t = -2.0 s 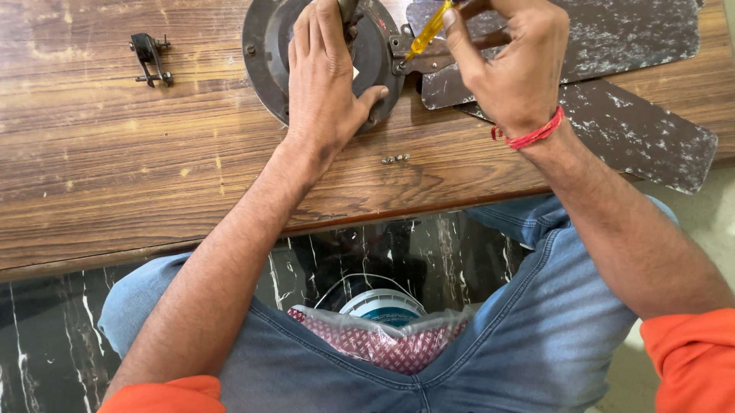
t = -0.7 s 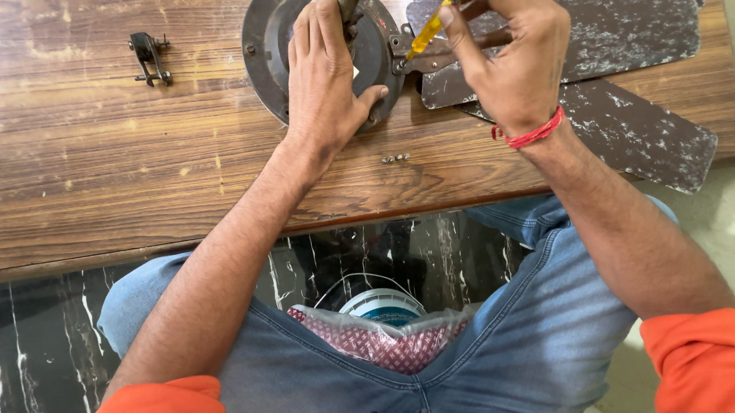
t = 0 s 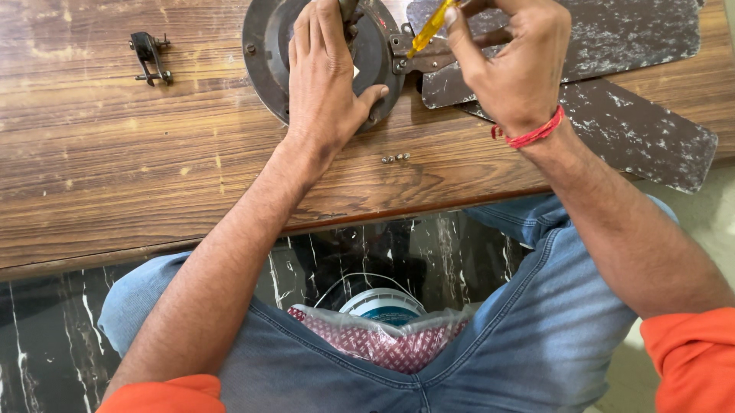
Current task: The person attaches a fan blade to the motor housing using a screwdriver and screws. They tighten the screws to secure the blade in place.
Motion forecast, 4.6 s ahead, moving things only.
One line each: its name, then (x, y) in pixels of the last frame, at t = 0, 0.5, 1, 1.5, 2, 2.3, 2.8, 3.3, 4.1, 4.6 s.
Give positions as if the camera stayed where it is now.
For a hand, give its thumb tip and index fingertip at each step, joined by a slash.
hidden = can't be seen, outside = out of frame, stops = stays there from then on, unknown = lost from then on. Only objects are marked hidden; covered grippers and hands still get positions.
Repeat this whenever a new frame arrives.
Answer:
small metal screw: (403, 63) (403, 62) (404, 63) (403, 63) (403, 64) (403, 62) (405, 61) hidden hidden (407, 136)
right hand: (455, 11)/(447, 3) (455, 9)/outside (454, 11)/(448, 2) (453, 9)/(447, 1) (454, 8)/(447, 3) (449, 9)/(447, 8) (448, 12)/(446, 7) (468, 2)/(456, 3) (435, 110)/(419, 99) (426, 119)/(416, 107)

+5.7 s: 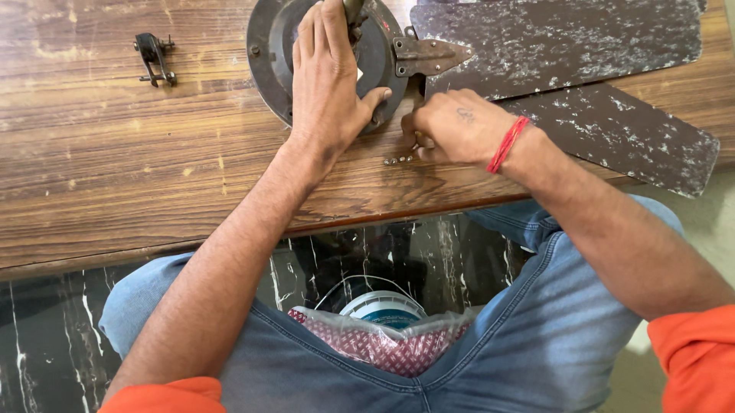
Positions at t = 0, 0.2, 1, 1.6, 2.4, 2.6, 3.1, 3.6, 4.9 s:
round fan motor with downrod: (327, 56) (326, 56) (335, 63) (336, 84) (353, 96) (350, 95) (343, 92) (338, 78) (333, 33)
speckled brown fan blade: (556, 44) (556, 44) (600, 36) (618, 79) stops
small metal screw: (416, 147) (415, 147) (432, 167) stops
left hand: (384, 88)/outside (383, 88)/outside (391, 86)/outside (337, 46)/outside outside outside outside outside outside
right hand: (422, 154)/(416, 138) (425, 150)/(416, 136) (458, 90)/(455, 76) (435, 144)/(409, 124) (420, 156)/(412, 133) (418, 154)/(411, 132) (413, 147)/(406, 128) (415, 136)/(408, 116) (424, 112)/(415, 87)

